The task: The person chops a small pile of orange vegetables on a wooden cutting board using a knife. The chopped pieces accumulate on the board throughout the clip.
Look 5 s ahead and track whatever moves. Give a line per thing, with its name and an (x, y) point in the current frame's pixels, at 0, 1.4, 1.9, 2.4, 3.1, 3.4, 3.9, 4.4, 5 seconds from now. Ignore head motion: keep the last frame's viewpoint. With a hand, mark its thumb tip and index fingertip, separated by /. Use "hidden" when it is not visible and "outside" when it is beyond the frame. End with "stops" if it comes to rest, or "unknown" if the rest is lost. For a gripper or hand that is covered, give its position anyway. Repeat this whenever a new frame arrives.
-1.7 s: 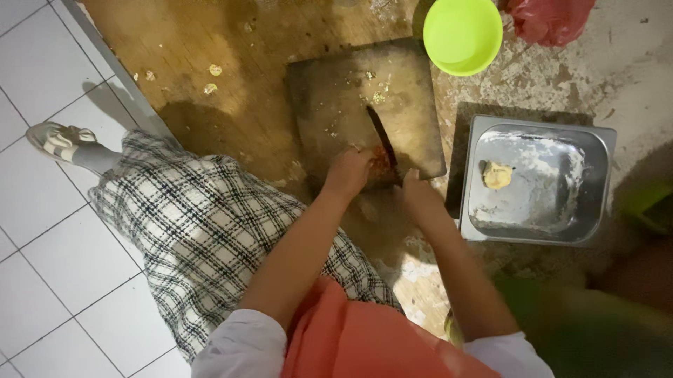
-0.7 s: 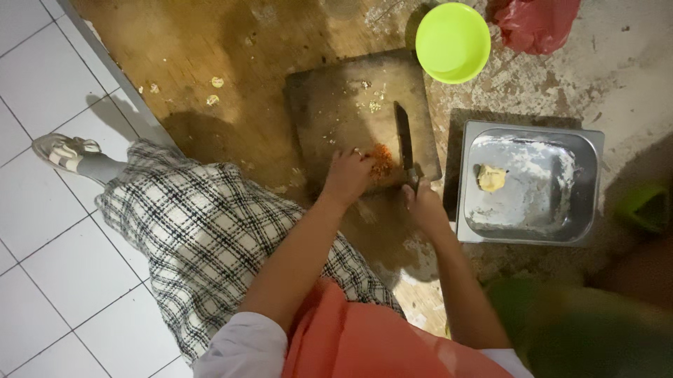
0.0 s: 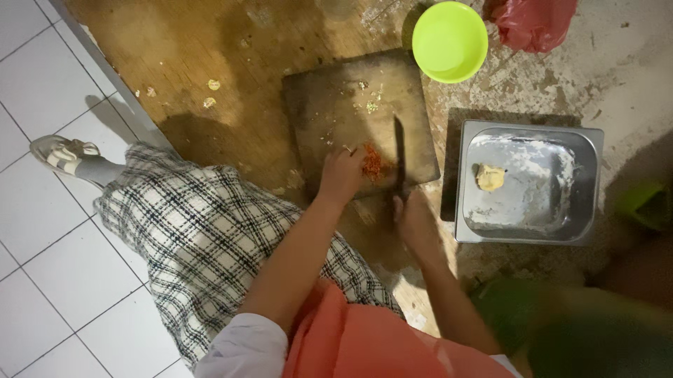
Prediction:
dark kitchen knife: (401, 163) (384, 150) (392, 148) (400, 151) (386, 160) (361, 167) (369, 166) (366, 162) (355, 176)
left hand: (356, 165)/(362, 158) (366, 172)/(379, 161) (358, 170)/(380, 155) (358, 160)/(359, 149) (352, 160)/(348, 153) (347, 162)/(337, 163) (349, 161)/(345, 154) (348, 166)/(346, 163) (337, 147)/(339, 143)
right hand: (398, 202)/(402, 197) (386, 183)/(398, 179) (392, 185)/(391, 192) (398, 191)/(405, 192) (388, 193)/(403, 197) (383, 202)/(386, 200) (378, 201)/(398, 186) (380, 197)/(395, 193) (367, 205)/(379, 202)

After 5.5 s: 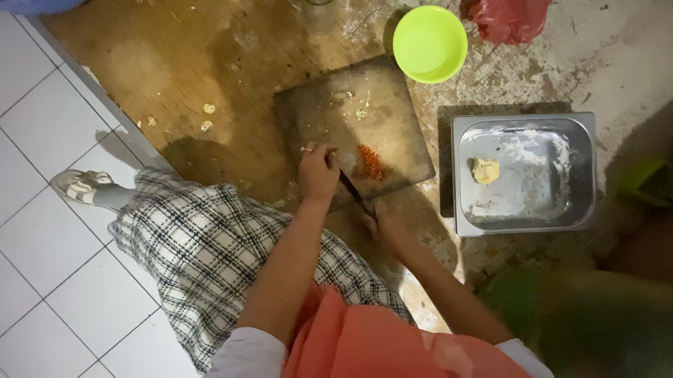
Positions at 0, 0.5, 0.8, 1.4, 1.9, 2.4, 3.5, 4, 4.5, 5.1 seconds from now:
dark kitchen knife: (351, 189) (364, 171) (366, 163) (369, 126) (385, 103) (378, 102) (370, 174) (359, 162) (362, 171) (375, 170)
left hand: (331, 155)/(333, 150) (327, 151)/(330, 146) (321, 149)/(323, 140) (320, 148)/(315, 136) (323, 152)/(314, 140) (320, 151)/(317, 138) (313, 147)/(310, 136) (313, 145)/(311, 134) (308, 142)/(309, 132) (308, 142)/(308, 131)
right hand: (366, 218)/(375, 211) (380, 205)/(392, 206) (374, 193)/(384, 193) (387, 169)/(397, 169) (410, 127)/(411, 115) (403, 123)/(397, 108) (370, 206)/(379, 193) (359, 191)/(368, 180) (368, 200)/(377, 191) (388, 204)/(394, 191)

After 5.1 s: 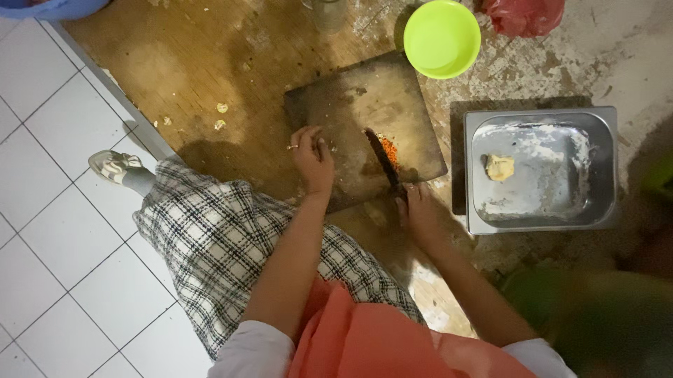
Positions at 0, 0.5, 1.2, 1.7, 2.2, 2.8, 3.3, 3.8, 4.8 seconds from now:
dark kitchen knife: (387, 168) (389, 159) (386, 169) (391, 170) (370, 153) (356, 160) (372, 169) (417, 155) (426, 155)
left hand: (319, 140)/(319, 129) (322, 141)/(322, 131) (325, 143)/(325, 132) (327, 144)/(329, 133) (326, 142)/(327, 133) (307, 132)/(307, 124) (315, 137)/(316, 129) (320, 140)/(321, 132) (329, 145)/(328, 137)
right hand: (400, 202)/(406, 189) (399, 190)/(408, 177) (404, 201)/(408, 188) (406, 195)/(411, 178) (381, 189)/(386, 170) (367, 194)/(372, 173) (386, 202)/(391, 183) (421, 190)/(428, 178) (485, 166)/(499, 149)

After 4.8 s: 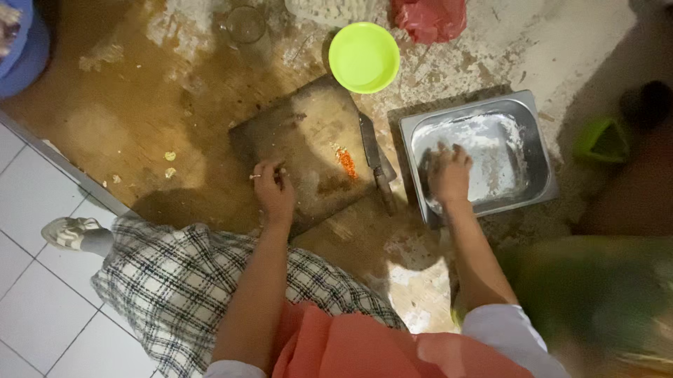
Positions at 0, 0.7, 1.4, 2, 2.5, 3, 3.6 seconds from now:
pale yellow lump: hidden (338, 169) hidden hidden hidden hidden (307, 185)
left hand: (280, 171)/(278, 164) (279, 168)/(279, 159) (242, 174)/(241, 163) (259, 180)/(261, 174) (263, 177)/(267, 170) (264, 180)/(265, 173) (271, 193)/(258, 181)
right hand: (430, 164)/(439, 147) (330, 172)/(339, 162) (287, 206)/(276, 194) (286, 185)/(290, 178) (295, 189)/(295, 179) (292, 188)/(290, 183) (301, 191)/(315, 175)

